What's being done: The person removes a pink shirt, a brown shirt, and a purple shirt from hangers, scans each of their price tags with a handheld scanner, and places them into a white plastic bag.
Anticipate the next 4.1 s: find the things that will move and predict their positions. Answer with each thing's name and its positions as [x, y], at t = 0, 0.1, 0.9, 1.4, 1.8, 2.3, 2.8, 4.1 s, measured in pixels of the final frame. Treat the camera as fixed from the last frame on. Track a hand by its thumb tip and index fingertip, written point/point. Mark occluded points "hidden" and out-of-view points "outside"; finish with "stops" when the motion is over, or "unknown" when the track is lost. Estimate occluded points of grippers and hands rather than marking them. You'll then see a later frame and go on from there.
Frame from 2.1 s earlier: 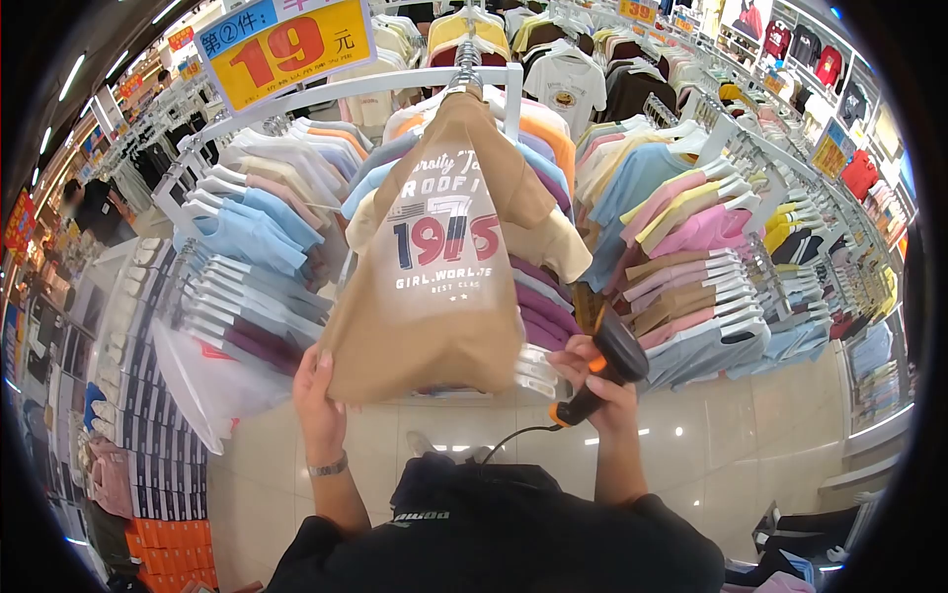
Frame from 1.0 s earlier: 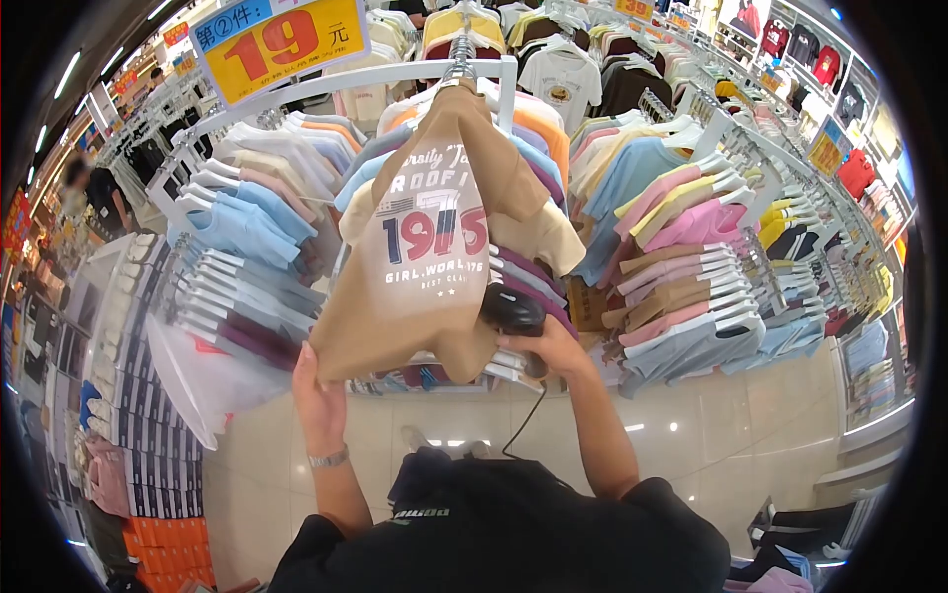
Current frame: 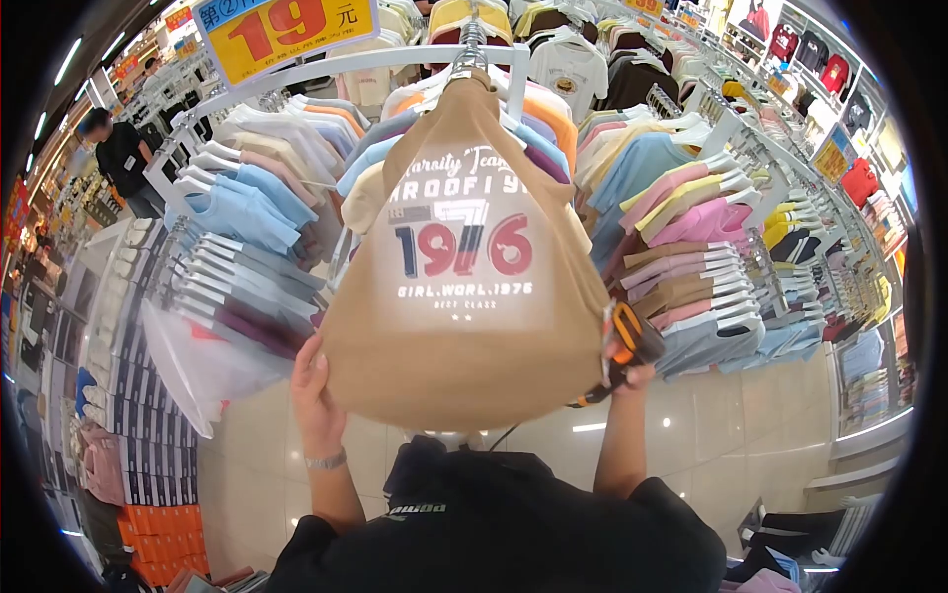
brown printed T-shirt: [462, 274] [475, 289] [485, 355] [487, 346] [483, 337] [492, 326] [361, 345] [448, 270]
black and orange handheld barcode scanner: [628, 344] [651, 367] [674, 413] [452, 483] [411, 466] [419, 452] [590, 355] [588, 186]
left hand: [320, 358]/[318, 333] [313, 377]/[318, 358] [340, 439]/[354, 422] [506, 257]/[500, 256] [510, 292]/[496, 262] [532, 268]/[520, 261] [268, 429]/[241, 330] [336, 161]/[346, 159]
right hand: [630, 378]/[614, 314] [654, 411]/[640, 345] [673, 477]/[655, 429] [486, 505]/[428, 445] [441, 501]/[413, 464] [444, 482]/[412, 439] [588, 421]/[528, 359] [582, 231]/[576, 181]

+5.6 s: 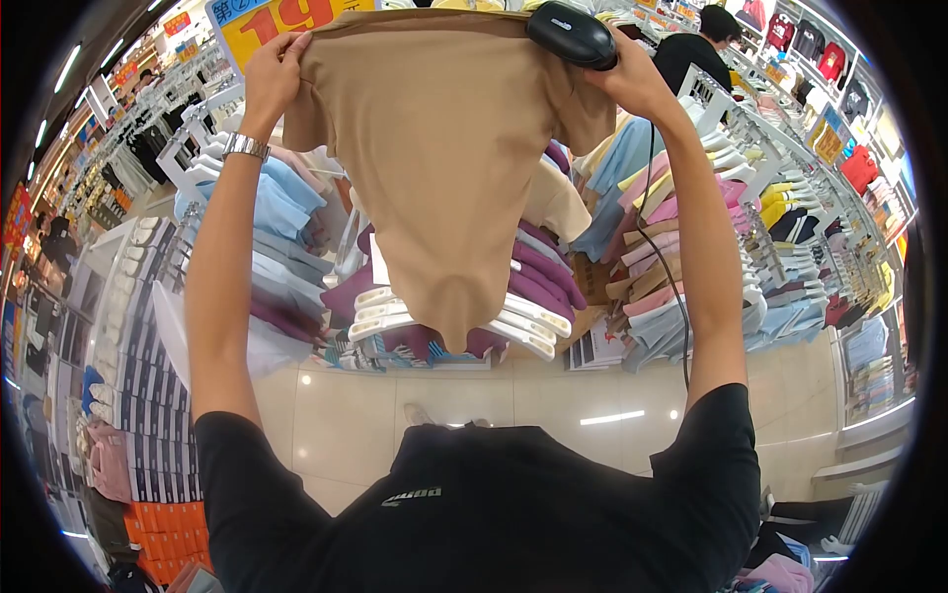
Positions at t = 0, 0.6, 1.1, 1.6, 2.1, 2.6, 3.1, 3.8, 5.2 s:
brown printed T-shirt: [444, 156] [448, 186] [459, 228] [446, 138] [441, 136] [438, 141] [495, 212] [535, 233] [400, 405]
black and orange handheld barcode scanner: [573, 37] [713, 134] [800, 159] [573, 26] [584, 16] [582, 36] [528, 73] [640, 120] hidden
left hand: [307, 36]/[306, 38] [294, 154]/[305, 146] [182, 140]/[211, 119] [335, 35]/[333, 35] [319, 20]/[317, 13] [331, 21]/[344, 31] [446, 85]/[490, 90] [490, 322]/[508, 256] [326, 424]/[356, 395]
right hand: [583, 69]/[578, 32] [672, 178]/[657, 120] [742, 219]/[705, 131] [580, 58]/[578, 47] [574, 25]/[578, 27] [554, 33]/[540, 12] [506, 124]/[501, 92] [605, 68]/outside [444, 387]/[448, 365]

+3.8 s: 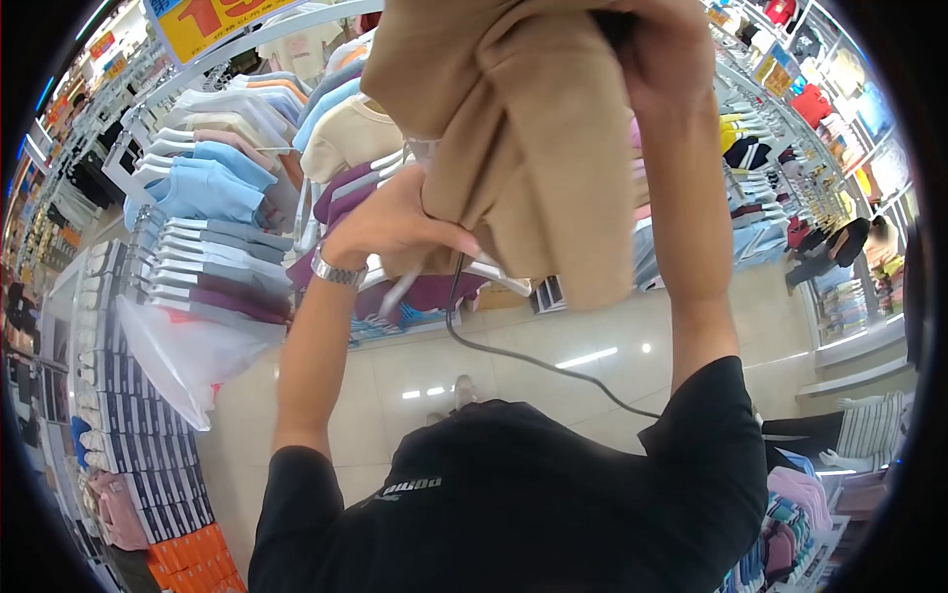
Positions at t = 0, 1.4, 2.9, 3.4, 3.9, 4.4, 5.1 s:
brown printed T-shirt: [518, 141] [393, 357] [318, 337] [387, 411] [386, 419] [381, 419] [374, 435]
black and orange handheld barcode scanner: [615, 27] hidden [410, 424] [438, 376] [397, 372] [384, 377] [423, 374]
left hand: [476, 245]/[482, 183] [323, 390]/[349, 351] [336, 366]/[292, 305] [425, 451]/[416, 417] [439, 467]/[429, 456] [374, 461]/[370, 430] [357, 418]/[365, 406]
right hand: outside [431, 332]/[430, 310] [408, 456]/[411, 451] [431, 375]/[427, 384] [395, 394]/[391, 380] [398, 420]/[386, 389] [431, 425]/[409, 388]

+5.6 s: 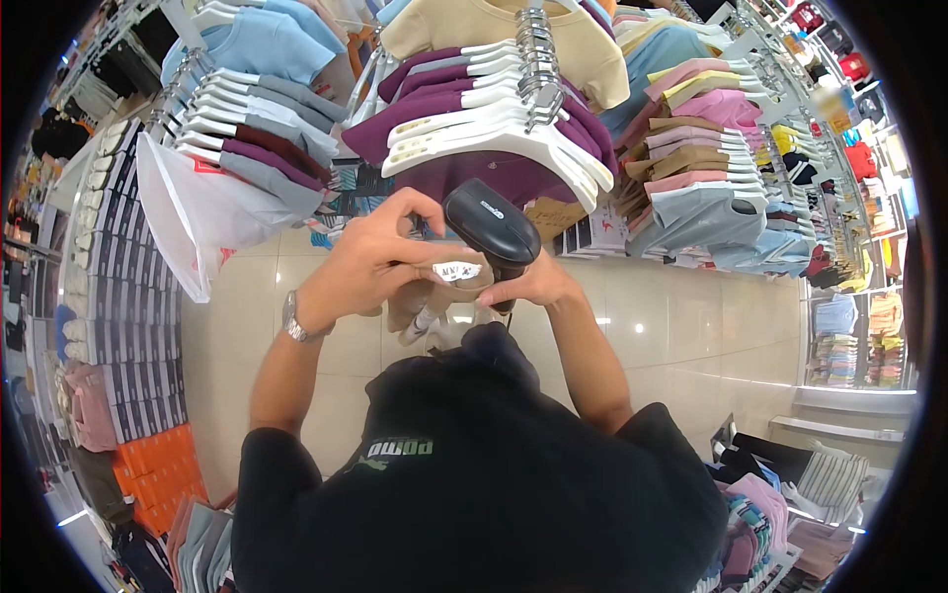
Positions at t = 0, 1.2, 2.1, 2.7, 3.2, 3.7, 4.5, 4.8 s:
brown printed T-shirt: [440, 296] [436, 287] [454, 234] [463, 252] [465, 216] [548, 174] [534, 201] [536, 201]
black and orange handheld barcode scanner: [493, 230] [516, 250] [491, 164] [470, 176] [504, 139] [635, 36] [658, 88] [666, 89]
left hand: [431, 267]/[467, 251] [386, 290]/[374, 262] [439, 200]/[443, 182] [439, 259]/[462, 196] [423, 213]/[432, 185] [483, 267]/[485, 240] [480, 298]/[495, 280] [478, 275]/[480, 273]
right hand: [481, 303]/[468, 222] [539, 291]/[528, 252] [468, 203]/[471, 187] [451, 220]/[453, 201] [486, 187]/[480, 159] [624, 56]/[606, 46] [633, 107]/[635, 92] [634, 117]/[640, 90]

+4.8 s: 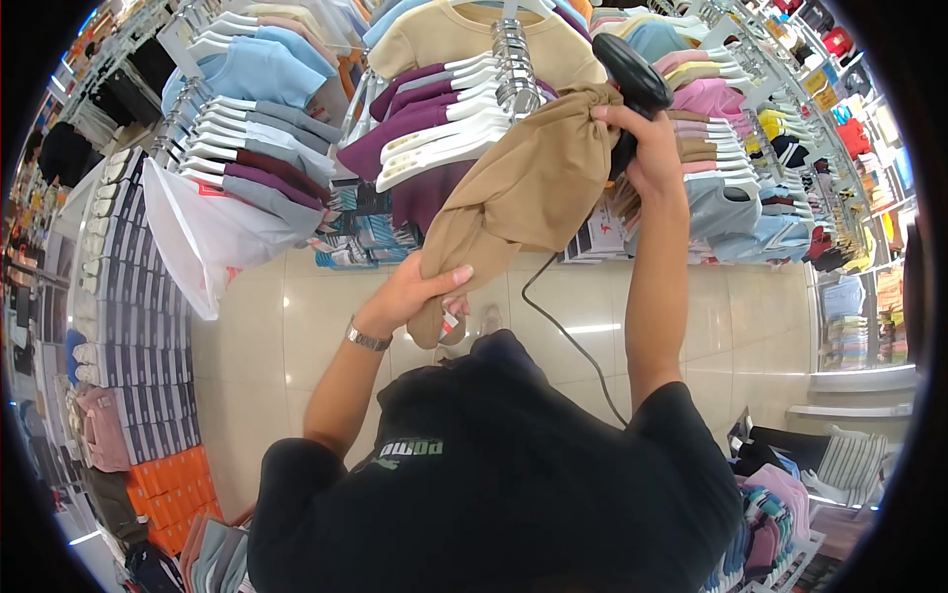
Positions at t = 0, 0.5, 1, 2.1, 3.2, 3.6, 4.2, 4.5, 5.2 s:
brown printed T-shirt: [515, 200] [497, 205] [473, 206] [324, 288] [194, 270] [212, 246] [205, 238] [201, 235] [196, 237]
black and orange handheld barcode scanner: [631, 80] [616, 110] [644, 161] [374, 230] [202, 207] [200, 206] [203, 204] [200, 209] [209, 202]
white plastic bag: [207, 230] [207, 230] [207, 230] [207, 230] [184, 221] [171, 227] [189, 238] stops
left hand: [467, 274]/[470, 274] [412, 253]/[440, 235] [364, 230]/[380, 196] [320, 294]/[272, 250] [183, 249]/[194, 243] [191, 234]/[203, 228] [230, 247]/[217, 250] [216, 221]/[225, 221] [224, 225]/[227, 217]
right hand: [602, 110]/[607, 84] [583, 158]/[592, 102] [602, 212]/[613, 164] [347, 287]/[345, 234] [201, 239]/[198, 228] [201, 234]/[201, 229] [202, 236]/[201, 226] [202, 240]/[200, 232] [212, 236]/[207, 225]

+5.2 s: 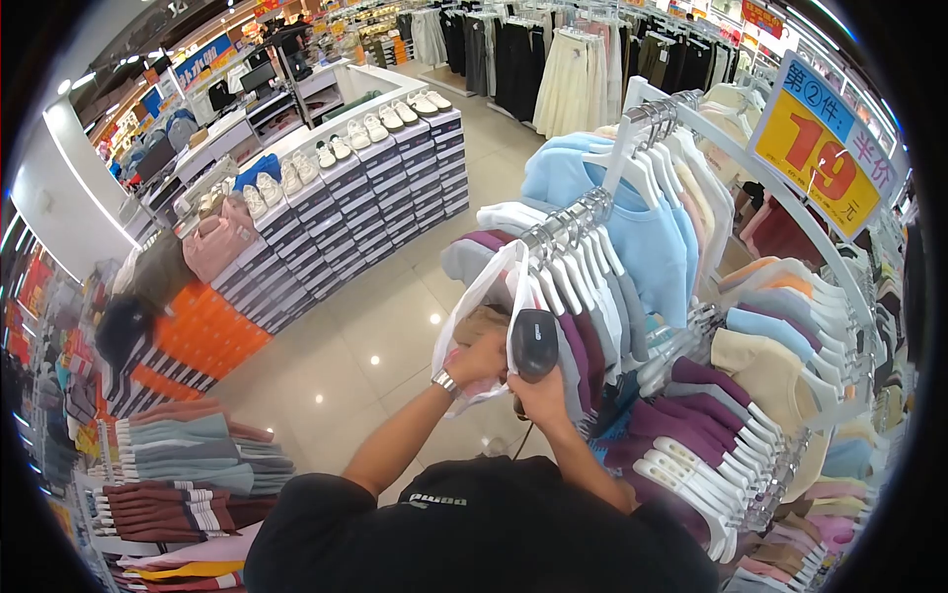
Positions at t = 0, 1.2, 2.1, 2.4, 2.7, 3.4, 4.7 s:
black and orange handheld barcode scanner: [533, 344] [536, 361] [655, 483] [720, 556] [763, 566] [743, 543] [731, 538]
white plastic bag: [474, 319] [489, 307] [499, 340] stops
left hand: [516, 356]/[522, 348] [523, 340]/[521, 318] [478, 378]/[477, 357] [578, 463]/[583, 450] [663, 469]/[670, 463] [714, 476]/[725, 460] [681, 435]/[683, 431]
right hand: [508, 376]/[511, 358] [512, 388]/[519, 362] [627, 507]/[634, 486] [688, 565]/[701, 552] [743, 560]/[747, 559] [720, 555]/[733, 544] [707, 548]/[718, 542]

